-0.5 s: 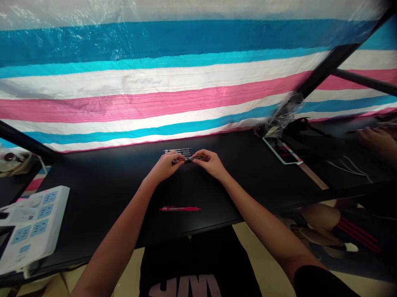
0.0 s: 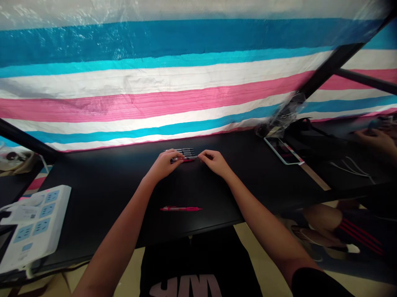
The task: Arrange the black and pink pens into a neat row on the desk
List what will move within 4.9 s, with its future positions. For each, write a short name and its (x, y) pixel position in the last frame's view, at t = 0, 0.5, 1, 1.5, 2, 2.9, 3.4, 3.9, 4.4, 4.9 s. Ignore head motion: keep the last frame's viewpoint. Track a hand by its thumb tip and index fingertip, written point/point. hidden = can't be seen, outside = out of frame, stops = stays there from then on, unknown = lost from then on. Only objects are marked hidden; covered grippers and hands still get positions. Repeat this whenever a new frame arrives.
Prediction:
black pen: (185, 158) (184, 159) (185, 160) (179, 158) (165, 160) (156, 158) (156, 158) (156, 157) (159, 154) (176, 157)
left hand: (182, 160)/(185, 159) (181, 159)/(184, 159) (183, 161)/(185, 160) (164, 142)/(168, 151) (148, 148)/(150, 149) (140, 147)/(143, 151) (141, 147)/(142, 152) (140, 147)/(142, 152) (140, 143)/(148, 151) (161, 140)/(168, 153)
right hand: (197, 156)/(199, 160) (196, 157)/(199, 160) (196, 156)/(199, 166) (189, 164)/(192, 170) (197, 156)/(199, 163) (196, 159)/(198, 164) (196, 159)/(198, 165) (196, 159)/(198, 165) (193, 161)/(193, 161) (188, 164)/(185, 167)

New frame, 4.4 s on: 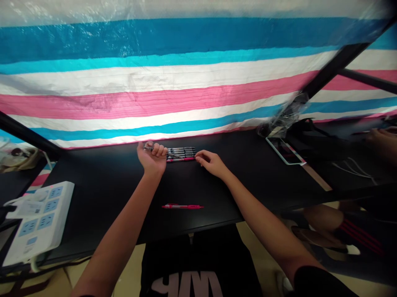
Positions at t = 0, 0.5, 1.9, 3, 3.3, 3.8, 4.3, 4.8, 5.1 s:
pink pen: (182, 206) (182, 206) (182, 206) (189, 176) (185, 159) (186, 161) (187, 164) (184, 160) (180, 153)
black pen: (161, 152) (178, 155) (180, 162) (183, 162) stops
left hand: (143, 141)/(150, 149) (164, 138)/(170, 151) (168, 165)/(165, 165) (188, 177)/(184, 178) (185, 161)/(185, 162) (186, 164)/(187, 166) (186, 166)/(187, 165) (186, 161)/(183, 159) (183, 151)/(177, 152)
right hand: (195, 159)/(195, 159) (190, 162)/(187, 166) (193, 162)/(196, 162) (205, 149)/(205, 154) (197, 156)/(198, 165) (196, 160)/(194, 157) (196, 159)/(198, 161) (193, 159)/(191, 165) (188, 159)/(190, 159)

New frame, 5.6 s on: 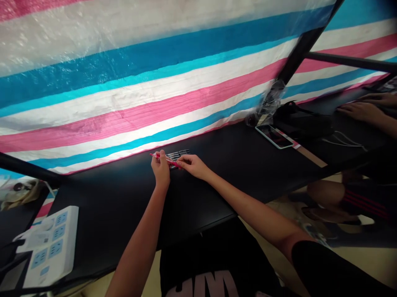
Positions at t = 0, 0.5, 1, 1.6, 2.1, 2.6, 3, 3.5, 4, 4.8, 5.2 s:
pink pen: (169, 160) (172, 166) (175, 168) (174, 155) stops
left hand: (163, 150)/(166, 158) (163, 152)/(170, 162) (161, 150)/(169, 157) (170, 150)/(170, 153) (166, 149)/(166, 152) (164, 148)/(163, 152) (162, 148)/(161, 152) (163, 148)/(164, 153) (164, 149)/(166, 153) (171, 152)/(169, 153) (167, 150)/(165, 153)
right hand: (176, 163)/(176, 166) (176, 169)/(177, 173) (176, 170)/(177, 174) (185, 156)/(185, 161) (185, 156)/(188, 155) (189, 151)/(190, 152) (192, 150)/(199, 152) (192, 152)/(197, 150) (192, 151)/(197, 149) (192, 150)/(197, 149) (194, 148)/(199, 148)

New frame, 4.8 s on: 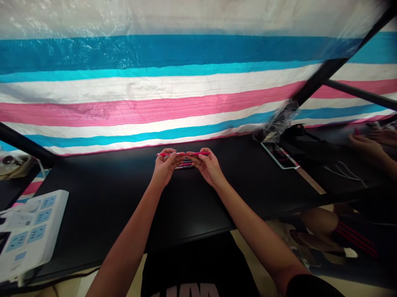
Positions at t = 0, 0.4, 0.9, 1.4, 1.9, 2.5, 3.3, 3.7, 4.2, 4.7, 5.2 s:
pink pen: (180, 153) (178, 153) (176, 153) (178, 155) (178, 156) (177, 156) (171, 158) (173, 160) (175, 157) (171, 154) (172, 155)
left hand: (176, 151)/(173, 152) (173, 149)/(169, 152) (175, 150)/(171, 152) (180, 154)/(175, 153) (180, 155)/(176, 155) (181, 155)/(176, 154) (150, 148)/(167, 158) (152, 151)/(171, 160) (178, 151)/(175, 155) (171, 147)/(169, 152) (165, 148)/(167, 152)
right hand: (198, 153)/(203, 154) (201, 152)/(205, 153) (204, 156)/(206, 155) (192, 158)/(194, 157) (192, 156)/(194, 162) (191, 158)/(192, 162) (189, 160)/(190, 164) (186, 162)/(186, 167) (189, 159)/(191, 155) (217, 143)/(202, 155) (202, 154)/(198, 155)

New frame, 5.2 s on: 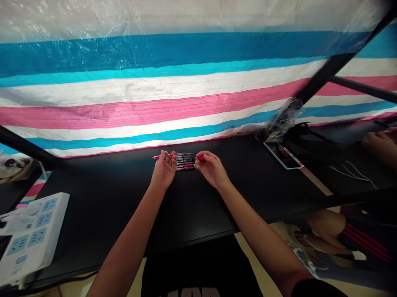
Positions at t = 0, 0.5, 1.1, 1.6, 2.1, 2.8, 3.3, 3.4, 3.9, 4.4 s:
left hand: (165, 149)/(167, 153) (169, 149)/(170, 155) (176, 152)/(174, 156) (184, 157)/(178, 157) (181, 156)/(175, 156) (181, 156)/(175, 155) (181, 155)/(176, 154) (179, 155)/(175, 154) (169, 151)/(168, 152) (171, 149)/(176, 154)
right hand: (203, 155)/(198, 156) (203, 155)/(196, 156) (205, 155)/(198, 157) (203, 155)/(194, 156) (204, 156)/(196, 156) (204, 156)/(197, 156) (195, 159)/(195, 157) stops

